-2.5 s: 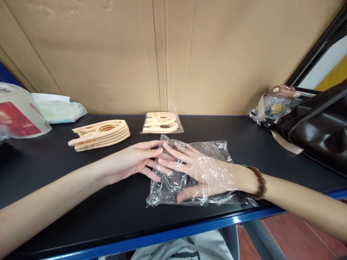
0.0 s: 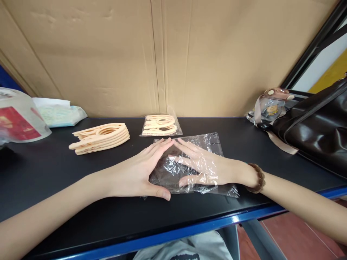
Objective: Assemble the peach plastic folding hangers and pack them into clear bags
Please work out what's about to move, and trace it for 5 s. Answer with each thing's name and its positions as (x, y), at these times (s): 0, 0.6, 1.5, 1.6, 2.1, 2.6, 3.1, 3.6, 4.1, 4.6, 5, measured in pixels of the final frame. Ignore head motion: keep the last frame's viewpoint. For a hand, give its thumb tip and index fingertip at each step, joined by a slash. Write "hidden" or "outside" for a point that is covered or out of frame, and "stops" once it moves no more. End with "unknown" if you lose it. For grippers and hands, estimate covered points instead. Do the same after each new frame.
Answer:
peach folding hanger: (101, 130) (101, 130) (101, 130) (101, 130) (124, 115) (212, 132) (213, 146) (189, 147) (182, 147) (169, 149) (167, 150)
right hand: (183, 188)/(168, 156) (216, 162)/(201, 154) (108, 141)/(99, 118) (105, 144)/(95, 116) (130, 125)/(122, 99) (213, 142)/(209, 113) (221, 159)/(206, 130) (192, 161)/(190, 127) (203, 151)/(195, 127) (194, 155)/(187, 131) (195, 153)/(189, 128)

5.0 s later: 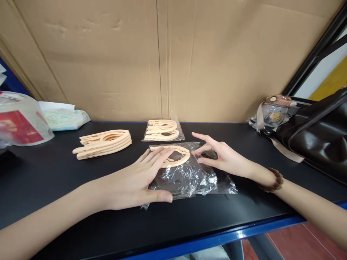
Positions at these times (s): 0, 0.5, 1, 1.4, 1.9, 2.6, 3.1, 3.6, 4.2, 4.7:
clear plastic bag: (189, 172) (182, 172) (181, 174) (181, 173) (189, 172) (191, 173) stops
peach folding hanger: (104, 137) (104, 137) (104, 137) (104, 137) (104, 137) (111, 128) (160, 147) (176, 162) (244, 146) (219, 173)
left hand: (177, 194)/(174, 148) (156, 141)/(158, 135) (158, 145)/(163, 137) (157, 147)/(162, 138) (121, 131)/(118, 123) (126, 130)/(119, 119) (168, 163)/(170, 129) (184, 184)/(185, 132) (158, 160)/(168, 149) (159, 162)/(166, 148)
right hand: (199, 160)/(192, 134) (199, 168)/(185, 152) (185, 171)/(175, 155) (185, 167)/(179, 154) (204, 138)/(201, 140) (202, 149)/(201, 134) (198, 152)/(197, 127) (187, 184)/(180, 134) (248, 157)/(255, 125) (235, 182)/(218, 148)

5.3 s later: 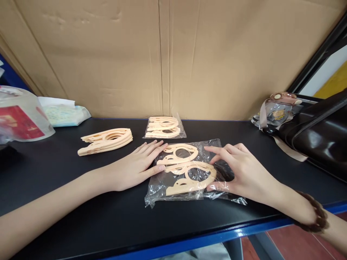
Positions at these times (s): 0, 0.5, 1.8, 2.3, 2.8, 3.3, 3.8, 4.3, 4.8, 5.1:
peach folding hanger: (191, 178) (178, 178) (175, 183) (169, 184) stops
peach folding hanger: (106, 137) (106, 137) (106, 137) (106, 137) (106, 137) (108, 132) (164, 144) (181, 156) (234, 147) (226, 158)
left hand: (165, 166)/(167, 145) (171, 181)/(175, 147) (172, 204)/(176, 150) (161, 176)/(167, 138) (113, 141)/(110, 126) (113, 139)/(113, 124) (164, 156)/(167, 122) (180, 173)/(183, 133) (150, 149)/(160, 144) (150, 151)/(161, 146)
right hand: (208, 187)/(205, 150) (205, 180)/(201, 147) (202, 184)/(195, 134) (213, 149)/(206, 132) (209, 130)/(206, 128) (210, 130)/(206, 129) (190, 166)/(187, 130) (191, 171)/(186, 137) (239, 155)/(229, 131) (239, 167)/(223, 144)

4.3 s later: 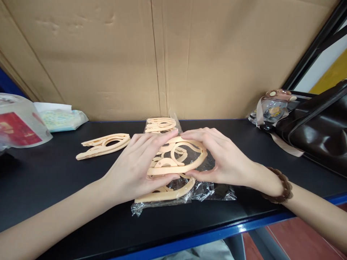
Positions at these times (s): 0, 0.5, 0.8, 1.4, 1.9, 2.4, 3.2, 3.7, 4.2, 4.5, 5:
clear plastic bag: (182, 182) (182, 182) (182, 182) (183, 177) (185, 176) (183, 175) (180, 175) stops
peach folding hanger: (176, 156) (231, 145) (223, 156) (202, 154) (181, 156) (171, 155) (169, 155) stops
peach folding hanger: (104, 144) (104, 144) (104, 144) (104, 144) (104, 144) (104, 144) (104, 144) (104, 144) (109, 141) (109, 143) (111, 141)
left hand: (178, 173)/(179, 133) (148, 150)/(158, 145) (148, 153)/(159, 148) (148, 154)/(162, 149) (155, 150)/(163, 144) (162, 159)/(166, 147) (164, 164)/(170, 150) (135, 139)/(134, 123) (107, 149)/(109, 140) (112, 149)/(112, 137) (114, 146)/(114, 142)
right hand: (188, 171)/(182, 137) (236, 153)/(225, 130) (236, 165)/(220, 143) (213, 167)/(205, 144) (193, 164)/(194, 131) (190, 160)/(188, 130) (192, 155)/(191, 125) (204, 144)/(197, 119) (207, 136)/(206, 112) (206, 137)/(204, 114) (206, 138)/(203, 116)

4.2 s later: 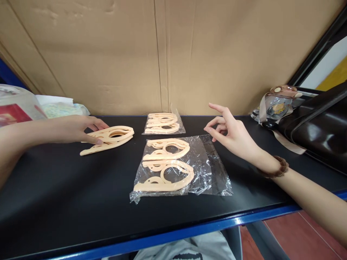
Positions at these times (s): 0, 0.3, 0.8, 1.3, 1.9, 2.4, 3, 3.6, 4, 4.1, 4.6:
peach folding hanger: (110, 134) (110, 137) (113, 135) (118, 124) (171, 110) (182, 139) (185, 137) (199, 161) (199, 160) (200, 159) (197, 153)
left hand: (108, 142)/(110, 134) (114, 142)/(113, 131) (116, 139)/(115, 135) (124, 122)/(117, 122) (156, 110)/(161, 115) (180, 139)/(184, 141) (192, 159)/(189, 156) (189, 178)/(191, 180) (191, 175)/(192, 164) (192, 174)/(191, 160) (190, 160)/(187, 149)
right hand: (208, 131)/(208, 107) (208, 132)/(206, 109) (207, 133)/(205, 111) (208, 131)/(207, 110) (194, 143)/(188, 124) (194, 144)/(191, 140) (198, 139)/(196, 139) (198, 156)/(195, 148) (199, 155)/(195, 145) (200, 154)/(196, 143) (197, 170)/(187, 137)

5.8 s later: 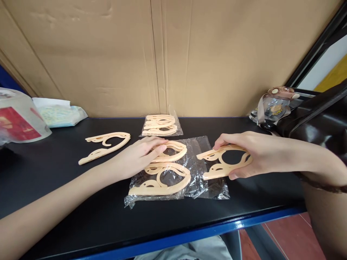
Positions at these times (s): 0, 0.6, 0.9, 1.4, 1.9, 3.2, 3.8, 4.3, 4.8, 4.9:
clear plastic bag: (177, 170) (174, 174) (175, 172) (174, 173) (175, 173) (169, 174) (172, 173) stops
peach folding hanger: (226, 161) (197, 170) (195, 162) (185, 175) (178, 177) (155, 181) stops
peach folding hanger: (105, 146) (105, 146) (105, 146) (105, 146) (105, 146) (105, 146) (110, 144) (131, 145) (169, 148) (175, 156)
left hand: (166, 146)/(170, 143) (166, 147)/(169, 142) (169, 152)/(168, 142) (168, 150)/(168, 143) (174, 157)/(167, 144) (154, 131)/(150, 126) (125, 144)/(113, 136) unknown
right hand: (230, 174)/(219, 156) (204, 187)/(195, 163) (201, 177)/(196, 157) (200, 190)/(185, 146) (193, 181)/(182, 142) (188, 165)/(182, 136) (194, 151)/(188, 132) (197, 145)/(191, 133) (188, 173)/(183, 133) (188, 178)/(181, 135)

